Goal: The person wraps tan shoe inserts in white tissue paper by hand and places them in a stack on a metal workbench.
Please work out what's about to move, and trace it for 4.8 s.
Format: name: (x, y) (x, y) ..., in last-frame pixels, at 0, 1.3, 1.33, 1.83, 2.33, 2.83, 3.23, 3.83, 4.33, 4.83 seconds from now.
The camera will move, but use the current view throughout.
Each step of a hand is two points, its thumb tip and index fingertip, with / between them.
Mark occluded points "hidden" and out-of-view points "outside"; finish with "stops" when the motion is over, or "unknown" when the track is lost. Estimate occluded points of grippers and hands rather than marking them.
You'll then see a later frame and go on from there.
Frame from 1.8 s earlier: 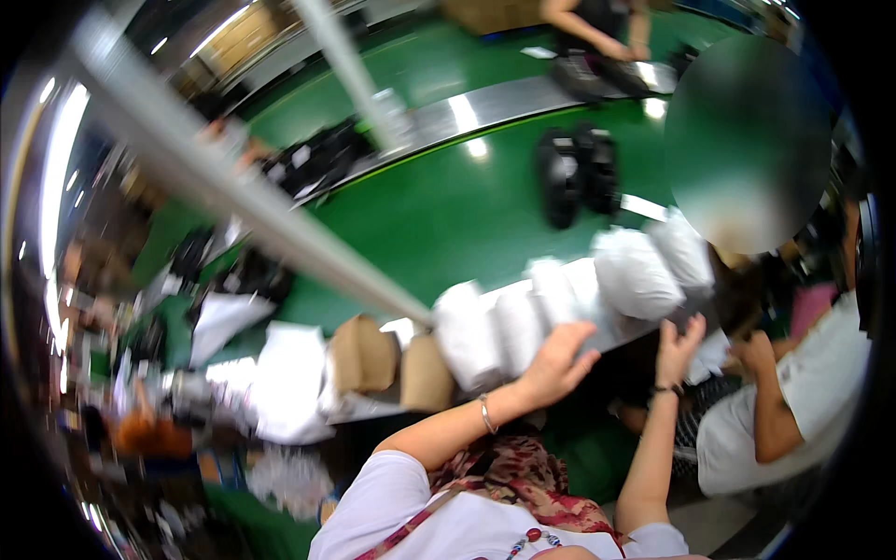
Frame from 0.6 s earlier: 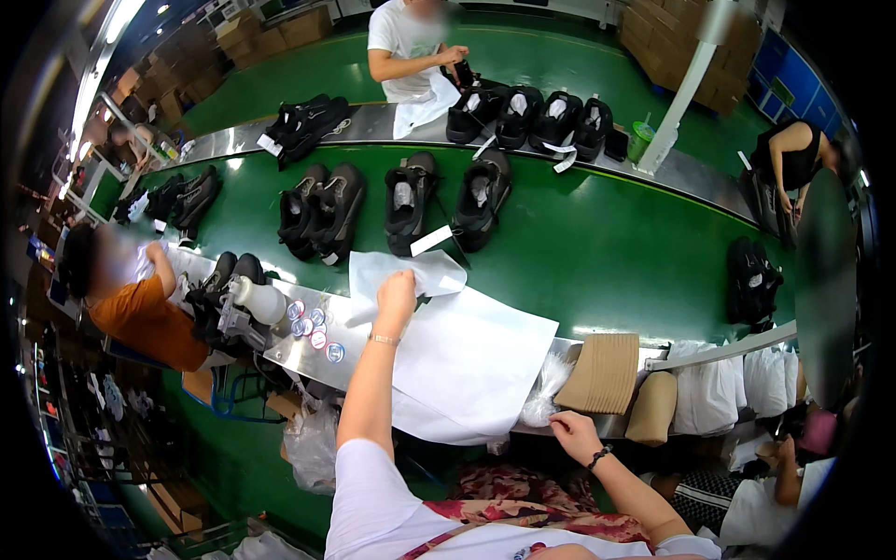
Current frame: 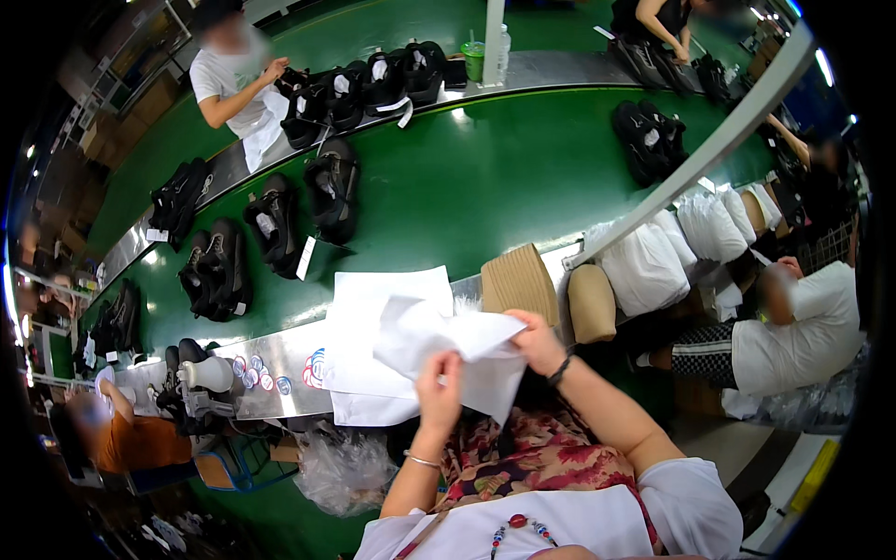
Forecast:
white tissue paper sheet: (451, 343) (545, 318) (555, 317) (661, 377) (696, 333) (707, 318) (641, 321) (612, 378) (599, 370) (619, 354)
tan shoe insert: hidden (551, 258) (556, 261) (587, 278) (577, 324) (590, 328) (551, 268) hidden hidden hidden
left hand: (455, 360)/(455, 357) (516, 274)/(490, 262) (519, 275)/(492, 262) (564, 282)/(572, 266) (570, 365)/(557, 353) (586, 349)/(577, 341) (568, 309)/(562, 290) (557, 326)/(558, 303) (531, 316)/(547, 305) (549, 284)/(554, 278)
right hand: (502, 331)/(494, 326) (559, 307)/(559, 292) (565, 311)/(564, 294) (632, 315)/(621, 307) (702, 294)/(706, 281) (668, 254)/(680, 237) (596, 335)/(616, 292) (589, 300)/(598, 265) (575, 350)/(595, 276) (587, 353)/(603, 284)

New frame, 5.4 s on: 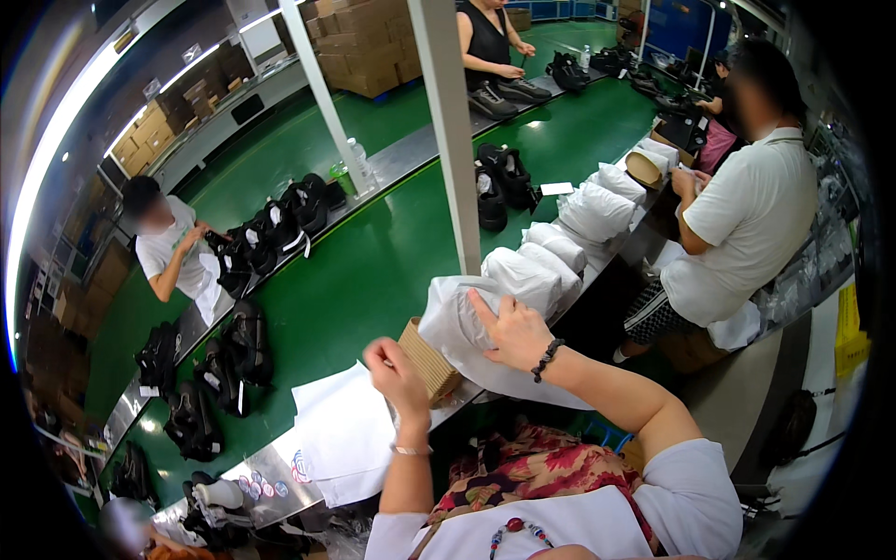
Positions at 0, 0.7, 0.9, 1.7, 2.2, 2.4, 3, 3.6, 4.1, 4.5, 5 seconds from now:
white tissue paper sheet: (473, 329) (455, 361) (450, 359) (474, 345) (427, 332) (430, 333) (408, 335) (394, 341) (543, 317) (567, 305) (609, 201)
left hand: (391, 343)/(397, 346) (428, 361)/(450, 333) (401, 361)/(428, 328) (446, 351)/(457, 320) (404, 341)/(428, 309) (390, 342)/(417, 308) (402, 352)/(418, 317) (413, 365)/(416, 325) (503, 348)/(462, 321) (532, 265)/(542, 275) (585, 175)/(580, 189)
right hand: (491, 349)/(478, 291) (486, 321)/(463, 328) (472, 320)/(453, 323) (501, 320)/(484, 300) (478, 347)/(492, 317) (480, 353)/(475, 338) (484, 332)/(470, 326) (483, 341)/(470, 334) (557, 363)/(593, 329) (591, 333)/(613, 296) (621, 210)/(632, 197)

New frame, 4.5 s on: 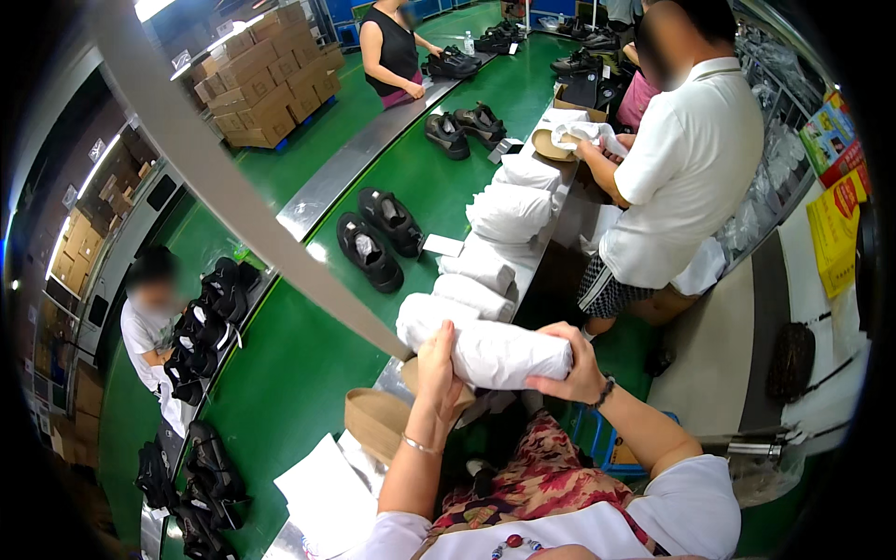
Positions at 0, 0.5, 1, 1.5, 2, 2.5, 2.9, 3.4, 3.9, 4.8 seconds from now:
white tissue paper sheet: (497, 353) (532, 194) (517, 215) stops
tan shoe insert: hidden hidden hidden hidden (371, 413) (375, 406) (376, 401) (380, 398) (361, 415) outside
left hand: (448, 318)/(464, 323) (498, 176)/(497, 191) (491, 192)/(487, 205) (507, 197)/(495, 192) (412, 432)/(411, 431) (378, 428)/(361, 416) unknown
right hand: (531, 380)/(546, 333) (546, 206)/(555, 186) (529, 226)/(541, 206) (554, 218)/(571, 194) (470, 405)/(465, 404) (373, 398)/(382, 400) (379, 404)/(387, 409) (385, 402)/(388, 406) (366, 390)/(364, 396) (342, 528)/(327, 523)

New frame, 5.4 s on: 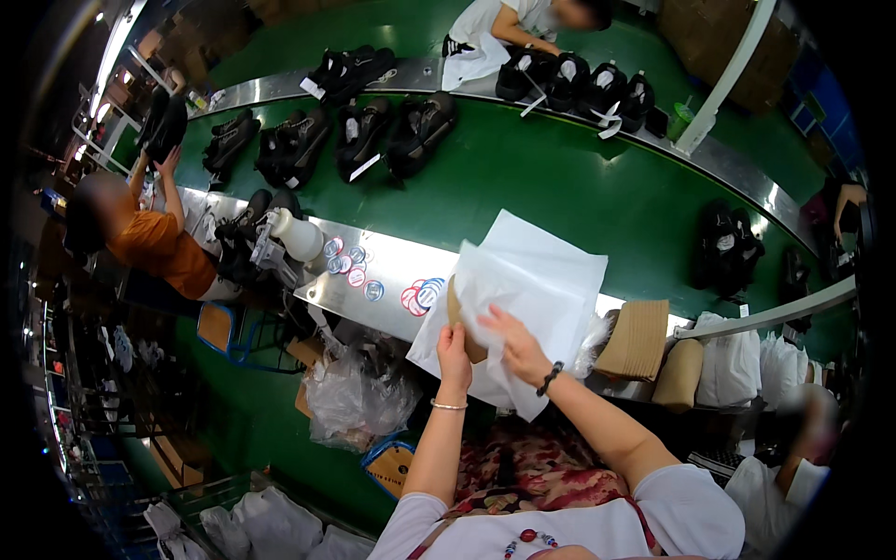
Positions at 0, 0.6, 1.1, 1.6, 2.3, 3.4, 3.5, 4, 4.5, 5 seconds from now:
tan shoe insert: (462, 319) (486, 287) hidden hidden (557, 232) hidden hidden hidden hidden hidden
white tissue paper sheet: (504, 315) (499, 333) (507, 312) (536, 311) (574, 276) (596, 315) (601, 317) (638, 322) (672, 342) (684, 348)
left hand: (459, 329)/(463, 323) (485, 325)/(493, 312) (494, 325)/(501, 299) (516, 330)/(528, 311) (559, 306)/(563, 258) (586, 281)/(591, 257) (583, 288)/(596, 260) (613, 312)/(638, 279) (676, 305)/(689, 295) (695, 347)/(700, 325)
right hand: (496, 343)/(484, 330) (497, 325)/(513, 279) (510, 328)/(515, 276) (534, 349)/(557, 247) (582, 323)/(637, 255) (645, 296)/(619, 281) (651, 298)/(621, 289) (691, 315)/(672, 304) (725, 330)/(708, 317) (728, 329)/(720, 309)

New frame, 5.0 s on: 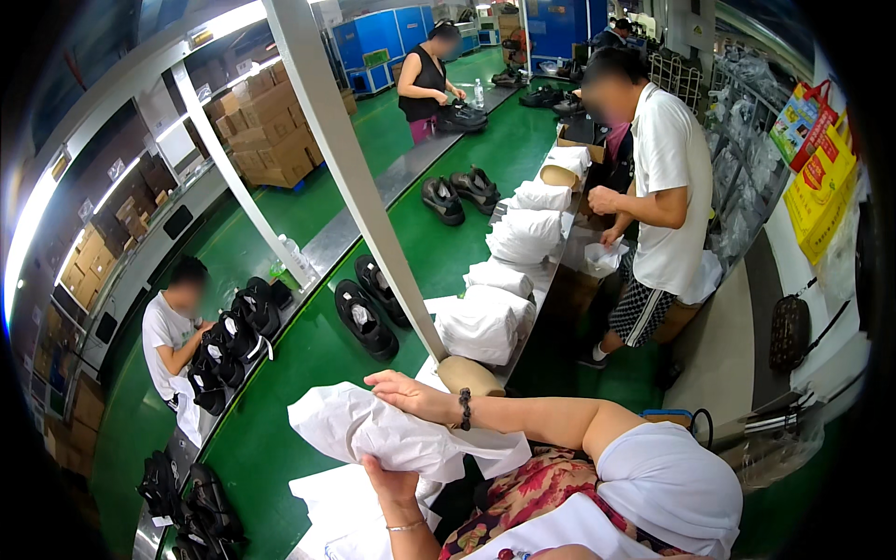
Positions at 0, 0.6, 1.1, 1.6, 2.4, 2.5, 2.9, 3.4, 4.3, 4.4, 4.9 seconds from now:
white tissue paper sheet: (392, 434) (388, 432) (369, 420) (369, 415) (366, 418) (365, 420) (370, 405) (377, 413) outside outside (352, 541)
left hand: (359, 460)/(375, 417) (381, 462)/(381, 419) (356, 434)/(364, 407) (350, 429)/(364, 399) (348, 438)/(373, 396) (347, 439)/(372, 397) (358, 420)/(372, 391) (360, 422)/(380, 390) outside/(350, 554) outside/(352, 555) (352, 544)/(356, 534)
right hand: (379, 398)/(366, 395) (385, 397)/(371, 391) (436, 445)/(406, 374) (434, 410)/(428, 399) (423, 432)/(405, 419) (421, 431)/(405, 416) (428, 391)/(407, 391) (415, 407)/(398, 410) (375, 507)/(362, 497) (377, 502)/(367, 494) (357, 456)/(364, 462)

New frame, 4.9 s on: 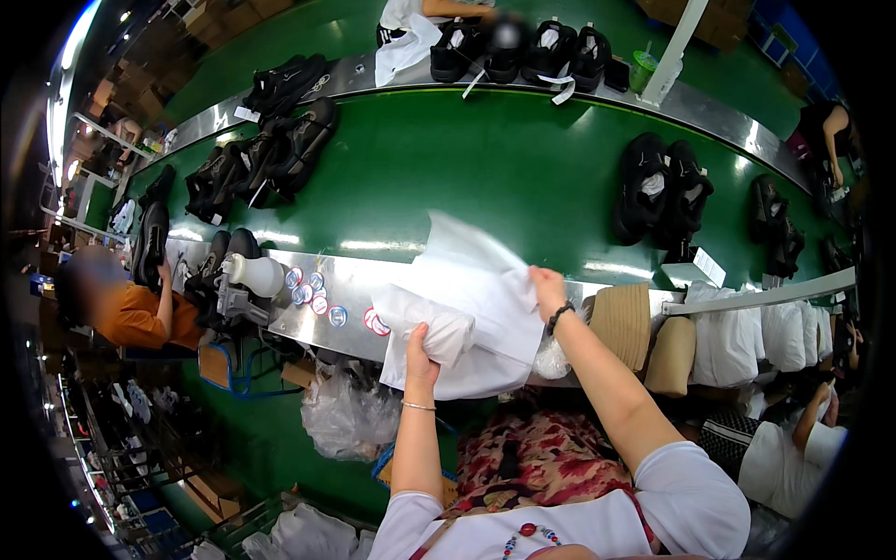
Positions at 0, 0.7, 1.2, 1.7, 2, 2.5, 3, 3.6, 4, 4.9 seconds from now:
white tissue paper sheet: (424, 322) (395, 334) (465, 326) hidden hidden hidden hidden hidden hidden hidden
white tissue paper sheet: (479, 280) (477, 285) (472, 293) (459, 283) (473, 296) (493, 277) (487, 271) (507, 239) (496, 239) (510, 239)
stack of white tissue sheets: (476, 301) (481, 335) stops
left hand: (422, 327)/(435, 319) (387, 338)/(405, 330) (449, 312)/(462, 310) (460, 300)/(460, 285) (487, 294)/(485, 262) (507, 315)/(509, 262) (506, 319)/(511, 260) (468, 245)/(480, 230) (494, 249)/(500, 242) (483, 236)/(492, 226)
right hand: (531, 267)/(526, 277) (478, 329)/(485, 326) (504, 295)/(509, 300) (478, 336)/(487, 336) (465, 285)/(474, 229) (476, 311)/(510, 207) (471, 310)/(513, 204) (482, 266)/(551, 183) (485, 274)/(535, 189) (568, 226)/(552, 242)

